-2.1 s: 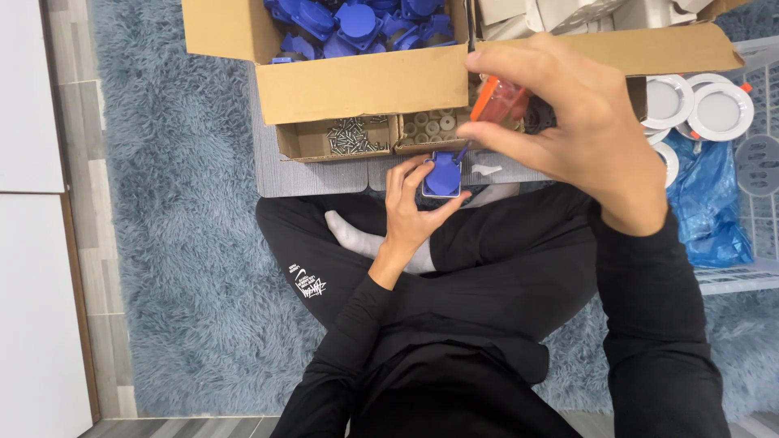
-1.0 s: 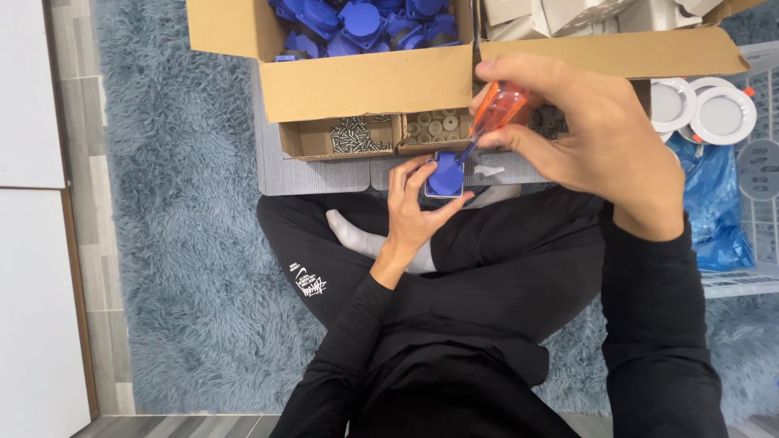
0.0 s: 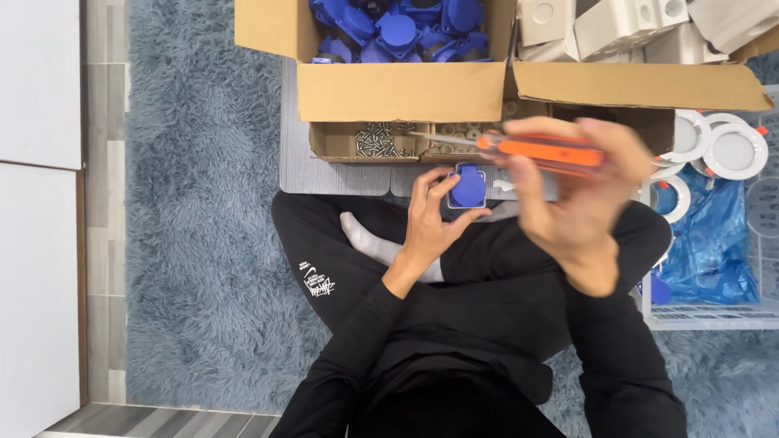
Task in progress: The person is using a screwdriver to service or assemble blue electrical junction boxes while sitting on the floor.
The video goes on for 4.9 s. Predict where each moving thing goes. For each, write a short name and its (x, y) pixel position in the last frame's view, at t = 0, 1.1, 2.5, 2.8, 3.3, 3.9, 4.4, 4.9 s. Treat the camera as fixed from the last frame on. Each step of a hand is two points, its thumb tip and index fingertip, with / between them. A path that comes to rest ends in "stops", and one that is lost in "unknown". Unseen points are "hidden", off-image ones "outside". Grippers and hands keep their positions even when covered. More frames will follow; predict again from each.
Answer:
orange-handled screwdriver: (517, 148) (530, 146) (588, 180) (606, 152) (580, 113) (525, 113) (519, 110) (516, 109)
blue lidded socket box: (467, 187) (453, 178) stops
small metal screw: hidden (408, 130) (424, 190) (440, 192) (481, 163) stops
left hand: (486, 211)/(455, 175) (450, 207)/(420, 187) (421, 196)/(424, 184) (447, 204)/(440, 179) (475, 205)/(436, 165) (472, 197)/(437, 164) stops
right hand: (519, 151)/(582, 128) (545, 152)/(603, 135) (614, 177)/(687, 148) (620, 144)/(725, 90) (568, 109)/(643, 42) (510, 129)/(537, 51) (485, 121)/(516, 45) (495, 125)/(511, 47)

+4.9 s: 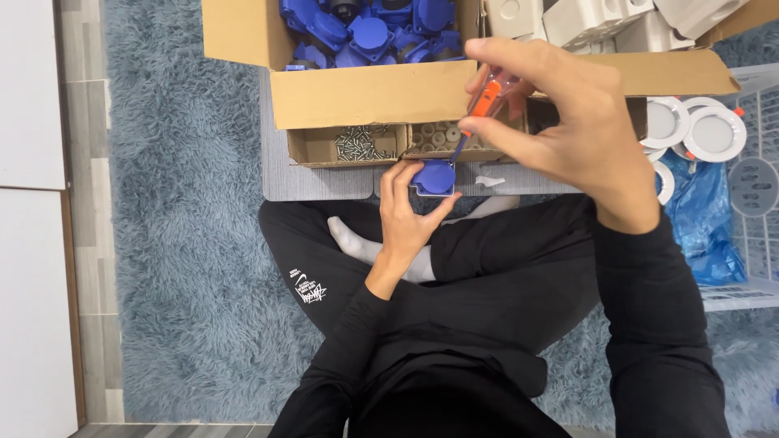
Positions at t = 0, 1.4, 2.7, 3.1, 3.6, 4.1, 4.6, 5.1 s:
orange-handled screwdriver: (484, 106) (489, 112) (489, 114) (486, 122) (488, 117) (487, 112) (484, 122) (483, 124)
right hand: (467, 122)/(474, 45) (458, 119)/(480, 59) (454, 113)/(474, 65) (426, 127)/(472, 69) (489, 143)/(478, 54) (449, 111)/(472, 63) (479, 146)/(463, 72) (459, 129)/(470, 77)

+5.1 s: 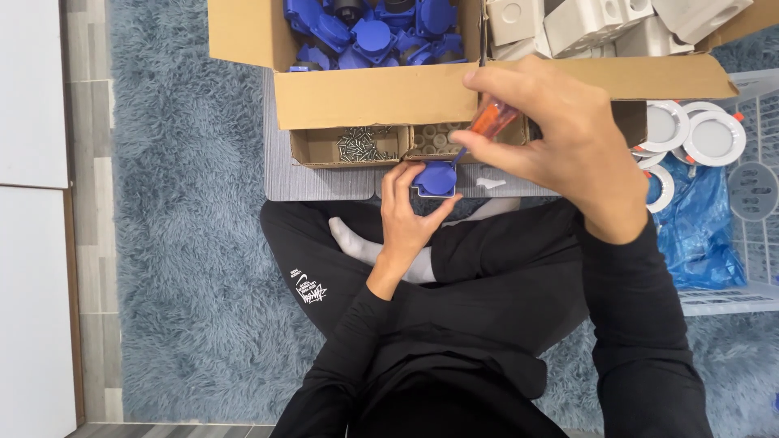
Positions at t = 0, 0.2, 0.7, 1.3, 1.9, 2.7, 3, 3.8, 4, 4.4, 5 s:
right hand: (462, 129)/(473, 76) (458, 114)/(479, 78) (499, 145)/(473, 71) (462, 104)/(483, 68) (487, 144)/(478, 73) (480, 140)/(469, 71) (487, 138)/(482, 61) (459, 130)/(478, 66) (504, 143)/(479, 81) (461, 124)/(485, 70) (493, 138)/(481, 66)

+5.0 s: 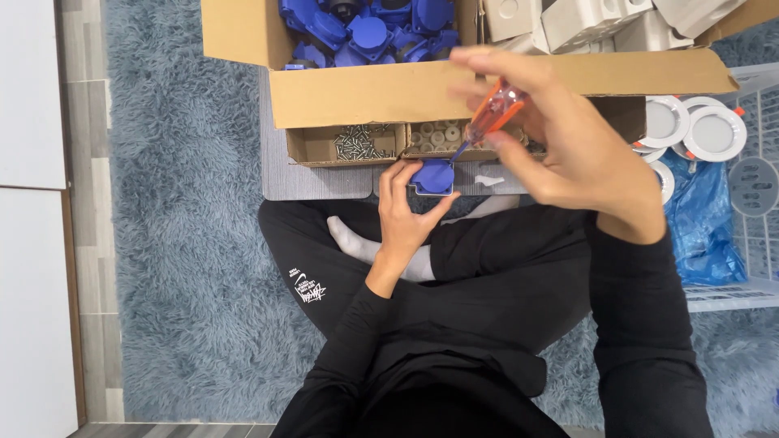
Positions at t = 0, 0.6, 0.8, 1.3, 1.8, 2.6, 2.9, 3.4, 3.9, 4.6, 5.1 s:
orange-handled screwdriver: (487, 118) (486, 118) (494, 123) (483, 118) (487, 124) (484, 125) (488, 122) (495, 126) (498, 139) (470, 151) (408, 143)
right hand: (490, 137)/(476, 64) (457, 112)/(482, 71) (440, 106)/(499, 61) (486, 144)/(477, 68) (454, 112)/(474, 74) (477, 144)/(475, 70) (462, 112)/(489, 74) (471, 118)/(505, 74) (482, 120)/(515, 86) (488, 148)/(536, 124) (404, 152)/(426, 142)

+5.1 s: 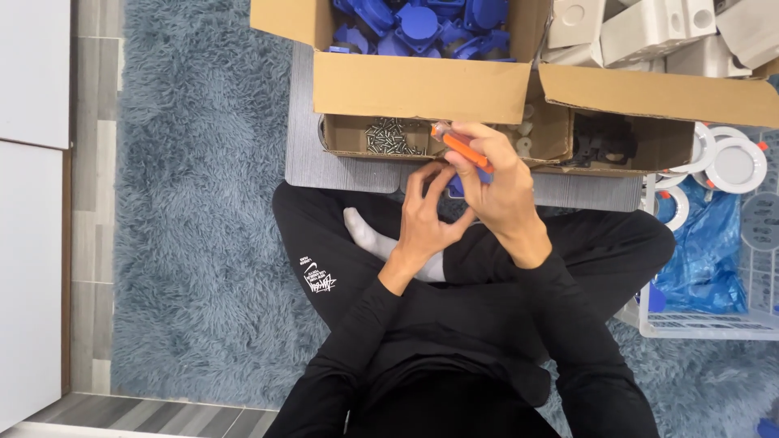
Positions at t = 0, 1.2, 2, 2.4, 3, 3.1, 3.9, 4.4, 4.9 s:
orange-handled screwdriver: (453, 141) (546, 230) (554, 230) (558, 222) (619, 205) (635, 188) (605, 140) (583, 134) (574, 124)
blue lidded socket box: (458, 185) (466, 181) (466, 181) (466, 181) (469, 179) (471, 179) (474, 191) stops
small metal screw: hidden (407, 199) (417, 206) (425, 208) (487, 229) (506, 216) (514, 184) stops
left hand: (477, 201)/(456, 167) (410, 207)/(411, 188) (413, 208)/(414, 202) (421, 211)/(422, 206) (457, 208)/(450, 173) (459, 206)/(450, 173) (480, 214)/(464, 172) stops
right hand: (447, 150)/(473, 142) (602, 255)/(630, 241) (622, 250)/(639, 234) (619, 229)/(636, 218) (653, 196)/(725, 156) (669, 181)/(751, 140) (597, 137)/(670, 79) (555, 143)/(611, 68) (523, 123)/(588, 55)

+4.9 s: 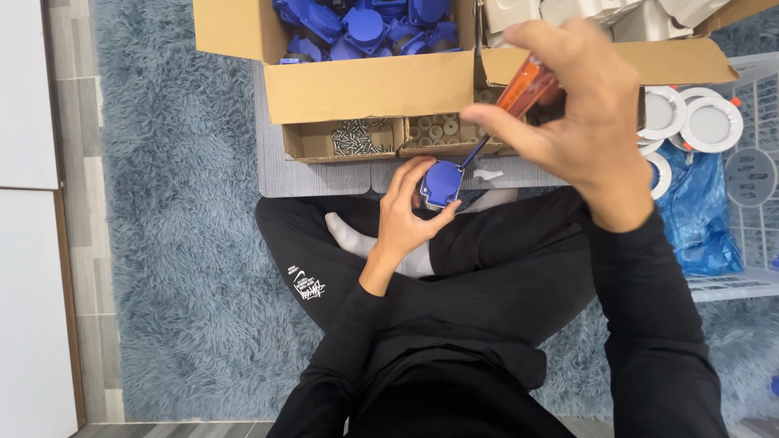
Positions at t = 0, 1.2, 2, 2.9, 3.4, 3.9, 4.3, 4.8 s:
orange-handled screwdriver: (514, 103) (510, 108) (513, 110) (502, 113) (508, 128) stops
right hand: (468, 108)/(513, 35) (457, 110)/(506, 43) (479, 106)/(514, 45) (486, 123)/(499, 54) (453, 115)/(514, 62) (503, 151)/(500, 78) (474, 117)/(502, 63) (510, 154)/(495, 71)

